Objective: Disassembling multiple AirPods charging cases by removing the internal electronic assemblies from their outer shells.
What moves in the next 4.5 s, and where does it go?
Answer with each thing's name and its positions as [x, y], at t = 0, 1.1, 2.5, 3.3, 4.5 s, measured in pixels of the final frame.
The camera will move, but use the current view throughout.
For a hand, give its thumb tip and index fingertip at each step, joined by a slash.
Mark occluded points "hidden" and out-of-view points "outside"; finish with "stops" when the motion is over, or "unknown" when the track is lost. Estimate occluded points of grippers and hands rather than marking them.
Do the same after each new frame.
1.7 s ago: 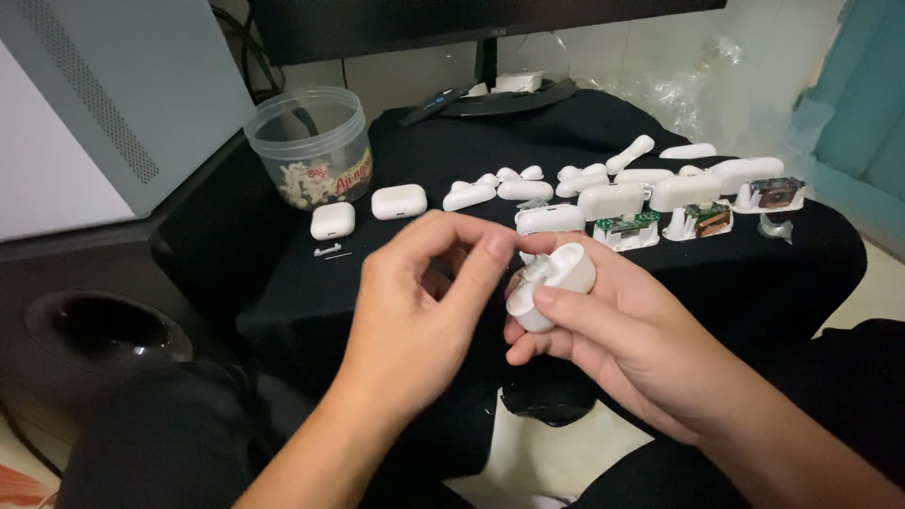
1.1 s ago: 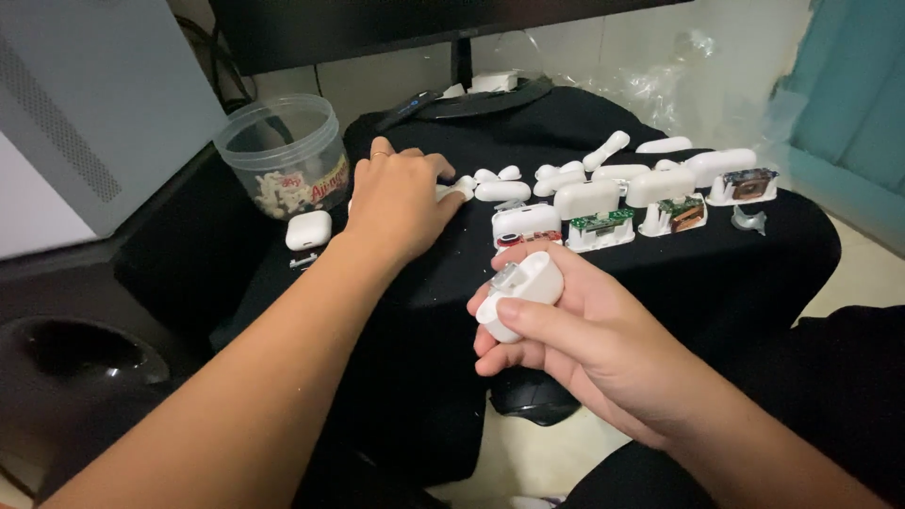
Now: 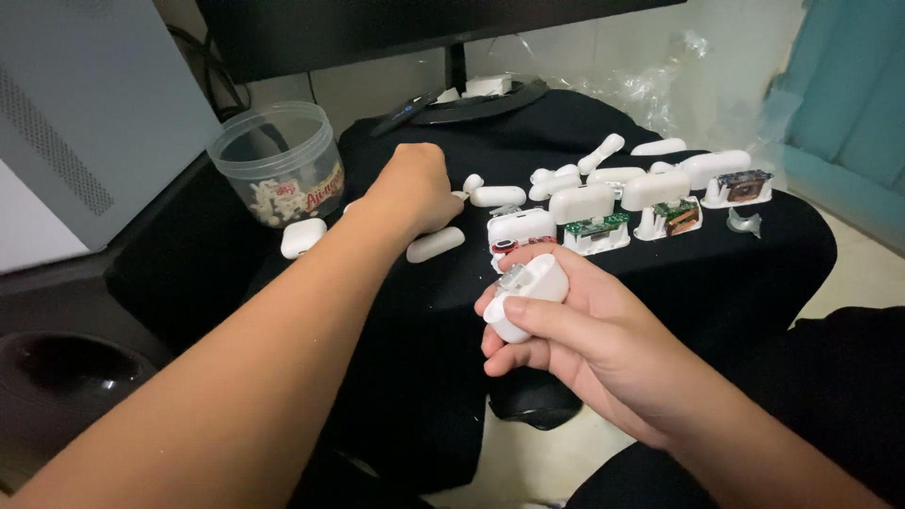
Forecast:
white charging case body with metal hinge: [527, 297] [556, 288] [558, 262] [512, 304] [556, 283]
white earbud: [458, 197] [416, 150] [478, 257] hidden [563, 261]
white earbud: hidden [423, 207] [445, 296] hidden [521, 282]
left hand: [448, 204]/[438, 199] [419, 153]/[433, 137] [491, 258]/[490, 251] [481, 238]/[458, 311] [537, 294]/[517, 286]
right hand: [509, 304]/[499, 268] [532, 259]/[534, 267] [593, 232]/[555, 214] [487, 356]/[475, 261] [576, 237]/[521, 228]

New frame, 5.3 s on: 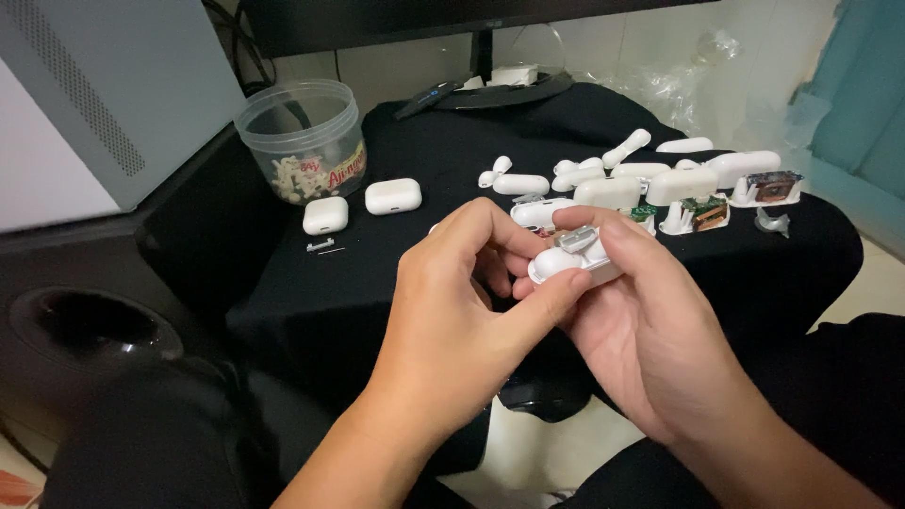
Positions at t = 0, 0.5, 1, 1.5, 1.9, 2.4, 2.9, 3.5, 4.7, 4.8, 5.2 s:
white charging case body with metal hinge: [583, 269] [567, 271] [563, 270] [555, 272] [559, 270] [553, 280] [560, 278] [559, 277] [605, 239] [614, 235] [597, 235]
white charging case lid: [434, 229] hidden hidden hidden [457, 228] [524, 211] [547, 242] [539, 240] [605, 253] [614, 248] [596, 257]
white earbud: [597, 252] [581, 253] [578, 234] [573, 234] [575, 231] [569, 243] hidden hidden hidden hidden hidden
white earbud: [553, 263] [539, 265] [526, 262] [528, 262] [547, 244] [524, 275] hidden hidden hidden hidden hidden
left hand: [579, 277]/[545, 274] [569, 274]/[561, 242] [564, 258]/[549, 249] [563, 266]/[547, 244] [466, 248]/[466, 231] [508, 230]/[494, 215] [516, 256]/[528, 247] [519, 260]/[527, 241] [575, 276]/[566, 233] [580, 282]/[564, 235] [566, 273]/[577, 209]
right hand: [608, 228]/[558, 217] [587, 232]/[534, 224] [572, 239]/[542, 241] [569, 234]/[529, 256] [593, 212]/[536, 219] [543, 266]/[520, 223] [543, 267]/[523, 221] [531, 273]/[516, 225] [604, 243]/[589, 189] [609, 235]/[592, 191] [586, 258]/[560, 186]

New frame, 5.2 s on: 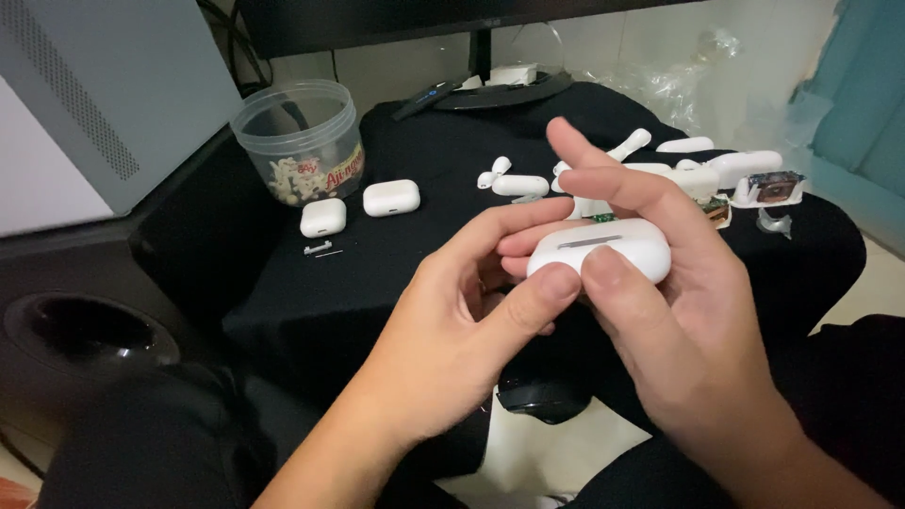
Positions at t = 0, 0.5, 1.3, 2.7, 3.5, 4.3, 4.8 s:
white charging case body with metal hinge: [600, 236] [560, 234] [558, 232] [556, 284] [546, 279] [556, 364] [540, 393]
white charging case lid: [600, 260] [562, 264] [560, 262] [526, 247] [521, 242] [546, 312] [543, 340]
left hand: [567, 275]/[579, 210] [552, 298]/[554, 212] [555, 297]/[546, 222] [517, 260]/[527, 239] [515, 249]/[527, 237] [547, 298]/[543, 311] [539, 336]/[536, 341]
right hand: [588, 260]/[561, 186] [568, 273]/[550, 175] [568, 272]/[546, 210] [534, 275]/[520, 263] [554, 251]/[529, 265] [548, 307]/[542, 348] [538, 356]/[549, 394]

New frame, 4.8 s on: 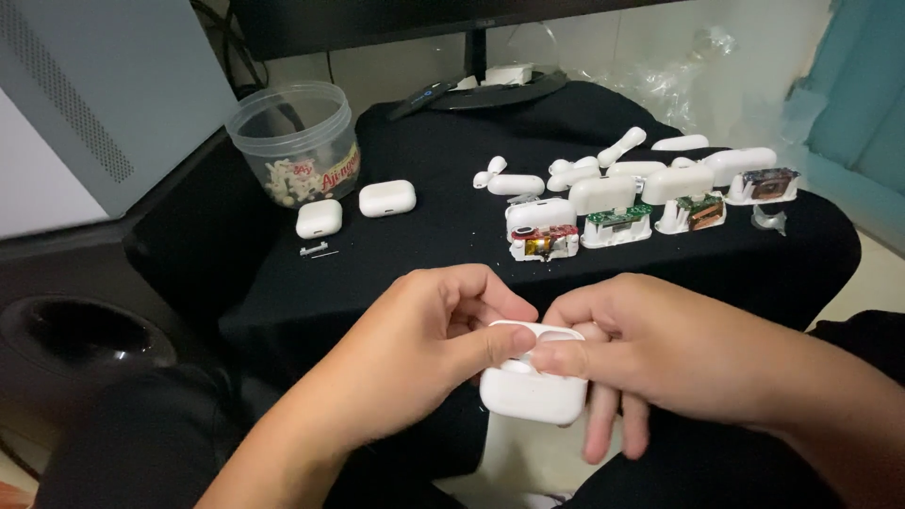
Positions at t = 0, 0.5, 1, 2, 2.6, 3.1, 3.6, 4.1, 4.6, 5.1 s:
white charging case body with metal hinge: [533, 393] [528, 440] [521, 398] [534, 300] [562, 288] [570, 280] [561, 277] [558, 276] [540, 310] [535, 321]
white charging case lid: [536, 341] [535, 381] [523, 341] [507, 272] [563, 307] [572, 307] [565, 311] [563, 301] [533, 267] [509, 274]
left hand: [532, 336]/[529, 342] [525, 371]/[505, 397] [510, 335]/[494, 369] [493, 286]/[496, 272] [547, 328]/[537, 289] [540, 375]/[550, 272] [525, 345]/[541, 278] [525, 331]/[543, 287] [491, 267]/[504, 254] [502, 291]/[516, 275]
right hand: [531, 356]/[543, 394] [527, 398]/[586, 442] [520, 356]/[560, 398] [517, 306]/[505, 313] [515, 327]/[549, 288] [529, 332]/[561, 264] [544, 335]/[549, 268] [539, 314]/[545, 272] [522, 310]/[524, 321] [518, 307]/[525, 342]

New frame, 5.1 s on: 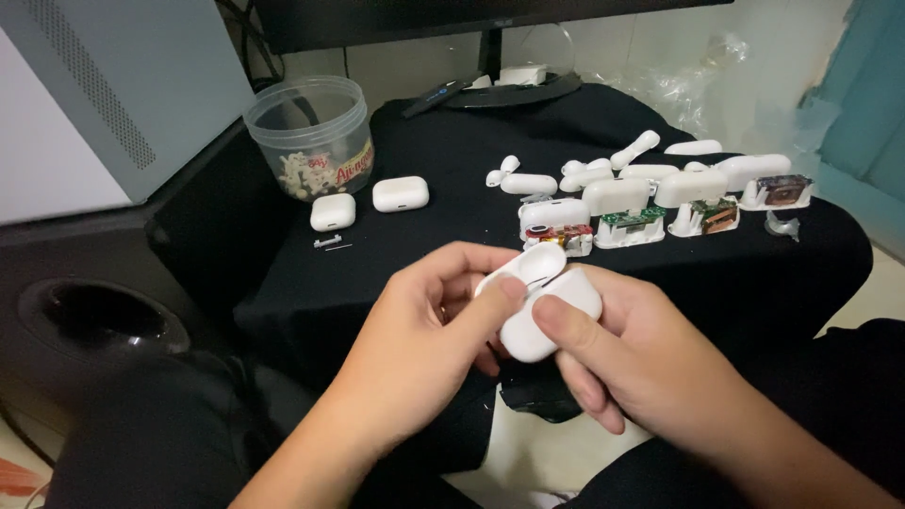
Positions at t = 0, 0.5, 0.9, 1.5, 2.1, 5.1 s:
white charging case body with metal hinge: [552, 317] [548, 336] [553, 356] [516, 417] [511, 411] [396, 222]
white charging case lid: [526, 270] [519, 297] [531, 310] [528, 365] [525, 363] [397, 209]
left hand: [521, 286]/[533, 271] [525, 293]/[532, 298] [535, 327]/[533, 323] [514, 363]/[520, 361] [511, 355]/[499, 370] [575, 266]/[572, 221]
right hand: [535, 303]/[540, 338] [550, 293]/[548, 300] [537, 313]/[511, 298] [514, 393]/[561, 401] [506, 381]/[562, 413] [637, 94]/[615, 101]

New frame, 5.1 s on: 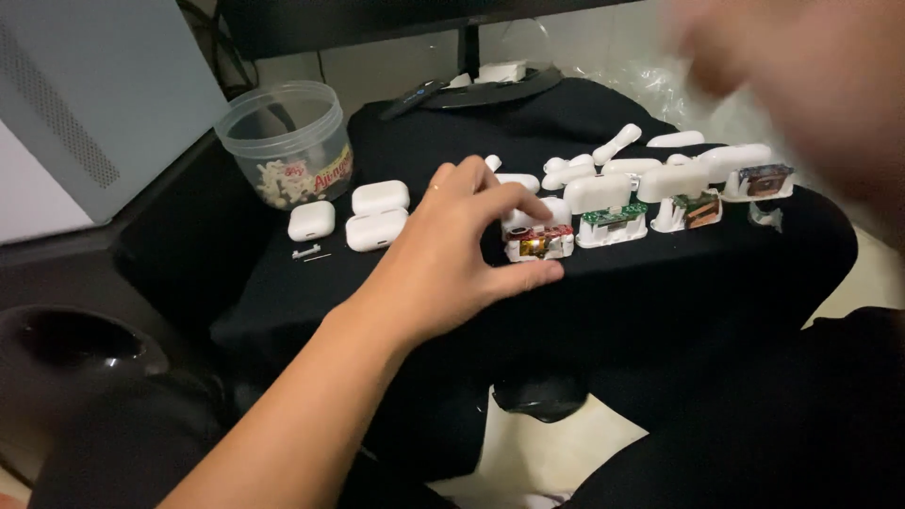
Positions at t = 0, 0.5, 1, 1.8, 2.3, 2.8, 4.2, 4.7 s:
red circuit board assembly: [539, 243] [523, 248] [456, 219] [455, 174] [443, 162] [446, 156] [452, 163] [452, 162]
empty white case shell: [542, 212] [544, 215] [590, 92] [562, 148] [538, 188] [542, 190] [538, 192] [538, 199]
left hand: [556, 272]/[551, 225] [506, 260]/[513, 235] [453, 216]/[453, 188] [452, 178]/[451, 159] [433, 154]/[447, 133] [433, 154]/[444, 120] [416, 163]/[430, 132] [440, 171]/[430, 135]
right hand: [613, 91]/[592, 98] [552, 221]/[528, 204] [604, 118]/[589, 75] [556, 185]/[540, 135] [591, 159]/[492, 199] [596, 165]/[504, 193] [587, 170]/[499, 192] [585, 177]/[491, 208]

